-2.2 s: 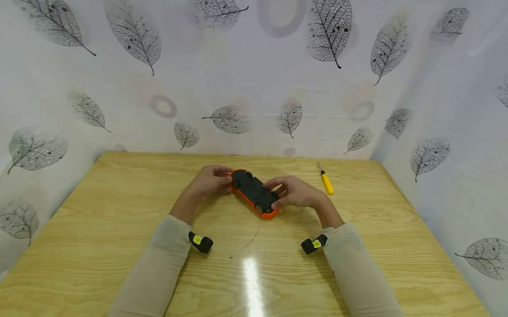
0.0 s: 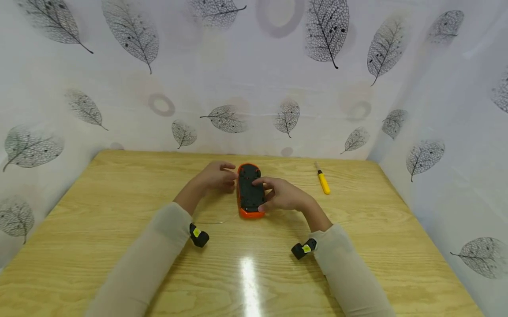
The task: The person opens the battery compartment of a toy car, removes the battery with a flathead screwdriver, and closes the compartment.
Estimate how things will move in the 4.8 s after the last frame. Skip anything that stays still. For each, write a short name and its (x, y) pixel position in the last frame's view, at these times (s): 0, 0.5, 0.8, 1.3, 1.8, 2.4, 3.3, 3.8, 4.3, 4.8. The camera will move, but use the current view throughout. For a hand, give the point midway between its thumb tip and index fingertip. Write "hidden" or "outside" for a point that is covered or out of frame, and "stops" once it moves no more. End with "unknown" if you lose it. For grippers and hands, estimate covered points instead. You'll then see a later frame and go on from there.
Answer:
right hand: (255, 197) (255, 196) (255, 197) (255, 197) (256, 193) (257, 186) (253, 188) stops

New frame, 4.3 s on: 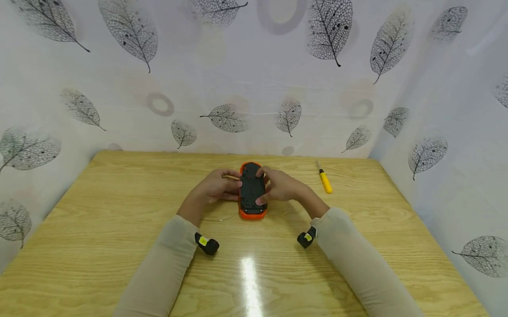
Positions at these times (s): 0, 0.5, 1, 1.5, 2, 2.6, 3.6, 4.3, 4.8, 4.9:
black battery cover: (252, 187) (252, 187) (252, 187) (252, 187) (252, 187) (252, 186) (252, 185) (252, 182) (259, 178) (263, 177)
right hand: (255, 190) (256, 190) (256, 189) (256, 187) (257, 180) (259, 177) (257, 174) (260, 174) (268, 169) (270, 168)

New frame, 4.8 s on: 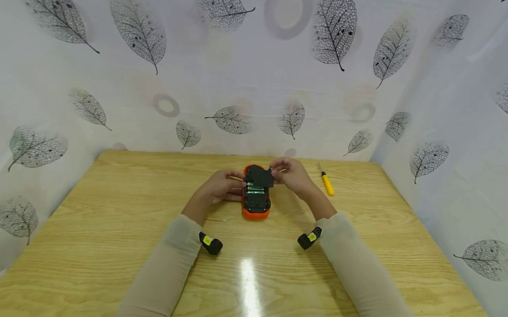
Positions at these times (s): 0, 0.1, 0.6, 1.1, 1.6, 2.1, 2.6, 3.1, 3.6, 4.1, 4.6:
black battery cover: (262, 179) (266, 178) (279, 173) (285, 173) (286, 175) (289, 175) stops
right hand: (271, 170) (274, 169) (287, 165) (292, 164) (291, 166) (294, 167) (296, 167) (296, 166) (296, 167) (297, 167) (300, 163)

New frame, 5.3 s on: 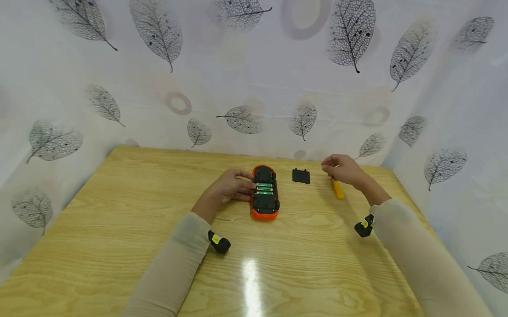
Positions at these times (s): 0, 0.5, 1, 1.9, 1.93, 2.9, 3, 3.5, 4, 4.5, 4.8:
yellow-handled screwdriver: (337, 186) (337, 186) (336, 184) (335, 181) (335, 181) (338, 193) (332, 184) (332, 184) (321, 175) (306, 173) (299, 174)
right hand: (321, 166) (328, 173) (330, 181) (337, 182) (337, 182) (328, 184) (327, 184) (331, 187) (321, 176) (305, 174) (298, 175)

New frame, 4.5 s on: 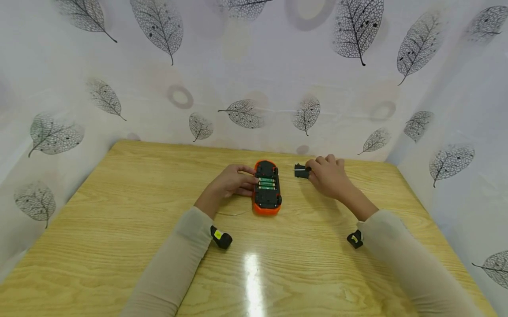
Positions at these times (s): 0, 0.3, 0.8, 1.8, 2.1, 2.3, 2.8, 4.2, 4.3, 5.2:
yellow-handled screwdriver: (309, 169) (302, 170) (295, 173) (291, 174) (291, 173) (290, 172) (286, 173) (284, 173) (285, 173) (292, 172)
right hand: (307, 170) (300, 171) (294, 175) (291, 174) stops

